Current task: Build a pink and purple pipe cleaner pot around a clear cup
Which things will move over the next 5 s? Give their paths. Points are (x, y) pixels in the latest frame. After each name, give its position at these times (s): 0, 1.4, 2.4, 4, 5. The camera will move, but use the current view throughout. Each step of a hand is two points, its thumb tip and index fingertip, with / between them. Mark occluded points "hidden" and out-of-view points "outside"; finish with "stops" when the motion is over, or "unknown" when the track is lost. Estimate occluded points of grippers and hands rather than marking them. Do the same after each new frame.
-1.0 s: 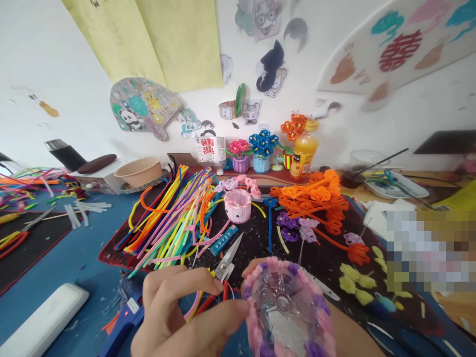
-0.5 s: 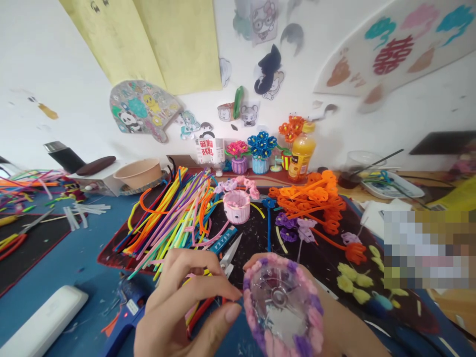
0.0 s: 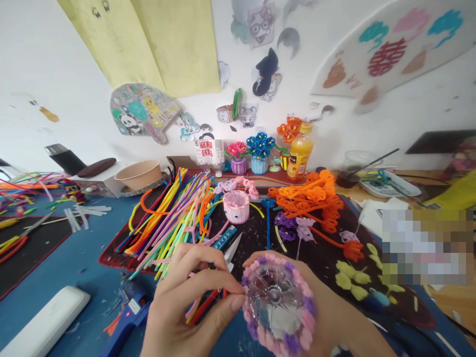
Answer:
pink and purple pipe cleaner pot around a clear cup: hidden (272, 278) (270, 280) (295, 250) (299, 250)
left hand: (238, 290)/(241, 296) (219, 278)/(237, 250) (226, 284)/(247, 247) (262, 249)/(280, 222) (250, 244)/(276, 229)

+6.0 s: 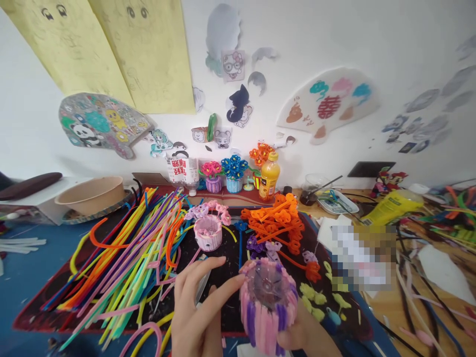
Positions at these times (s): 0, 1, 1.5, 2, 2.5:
pink and purple pipe cleaner pot around a clear cup: (268, 300) (265, 298) (263, 300) (262, 298) (264, 287)
left hand: (211, 293)/(242, 281) (207, 289)/(232, 274) (215, 283)/(220, 295) (222, 295)/(231, 289) (214, 301)/(228, 296)
right hand: (263, 351)/(241, 276) (271, 338)/(247, 272) (268, 347)/(237, 287) (265, 347)/(237, 285) (259, 330)/(243, 269)

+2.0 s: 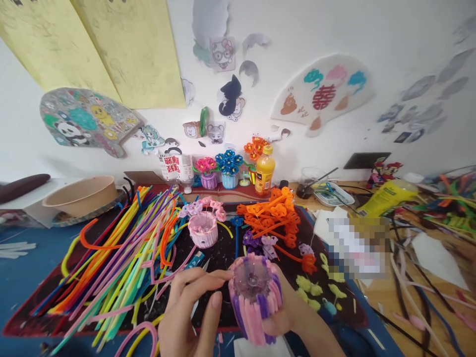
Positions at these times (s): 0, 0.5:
pink and purple pipe cleaner pot around a clear cup: (255, 295) (257, 284)
left hand: (214, 293)/(223, 288) (206, 301)/(219, 295)
right hand: (257, 346)/(230, 283) (251, 328)/(236, 266)

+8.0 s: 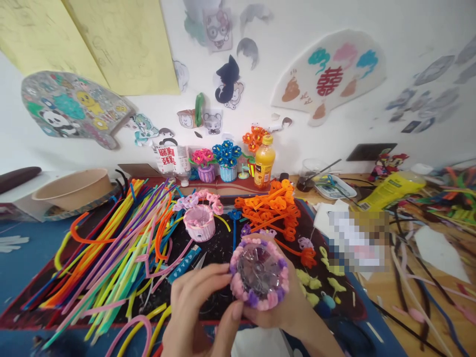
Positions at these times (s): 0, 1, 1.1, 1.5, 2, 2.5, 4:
pink and purple pipe cleaner pot around a clear cup: (259, 271) (251, 274) (249, 274) (245, 276) (243, 274) (234, 264) (246, 277)
right hand: (236, 311)/(243, 246) (247, 315)/(240, 245) (246, 314)/(239, 245) (258, 318)/(236, 242) (265, 305)/(237, 242) (278, 271)/(243, 234) (271, 255)/(244, 246)

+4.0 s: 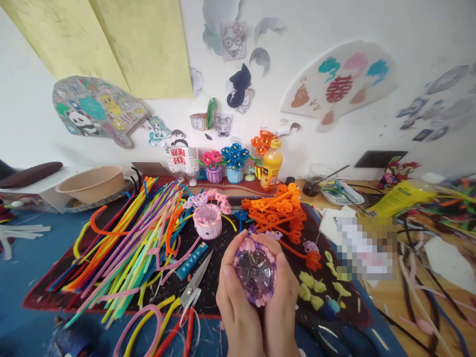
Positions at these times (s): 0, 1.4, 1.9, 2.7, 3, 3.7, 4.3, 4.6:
pink and purple pipe cleaner pot around a clear cup: (254, 271) (279, 271) (287, 274) (266, 284) (265, 288) (262, 291) (261, 289) (261, 285)
left hand: (222, 259)/(240, 238) (252, 272)/(258, 243) (267, 285)/(273, 251) (242, 285)/(254, 254) (238, 289)/(254, 257) (236, 293)/(253, 261) (229, 287)/(247, 258) (230, 283)/(248, 256)
right hand: (279, 251)/(253, 242) (296, 255)/(279, 245) (299, 249)/(281, 245) (263, 240)/(260, 243) (260, 243)/(256, 247) (261, 247)/(250, 248) (264, 239)/(255, 246) (264, 246)/(253, 249)

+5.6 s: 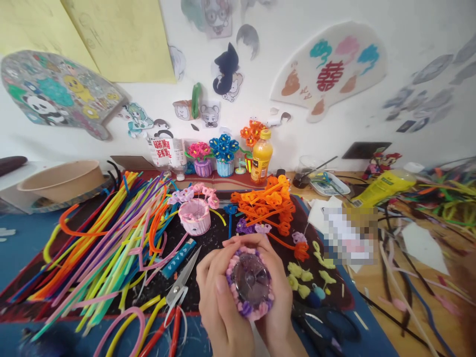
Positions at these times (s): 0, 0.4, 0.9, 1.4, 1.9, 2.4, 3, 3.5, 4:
left hand: (215, 277)/(235, 249) (218, 262)/(238, 245) (220, 263)/(243, 255) (219, 267)/(242, 257) (220, 265)/(240, 254) (223, 269)/(242, 252) (218, 270)/(241, 260) (220, 272)/(236, 260) (221, 271)/(236, 260)
right hand: (257, 248)/(239, 251) (263, 249)/(245, 239) (259, 255)/(239, 243) (256, 261)/(238, 247) (252, 259)/(237, 248) (252, 257)/(236, 249) (237, 262)/(235, 249) (244, 270)/(233, 258) (247, 270)/(233, 259)

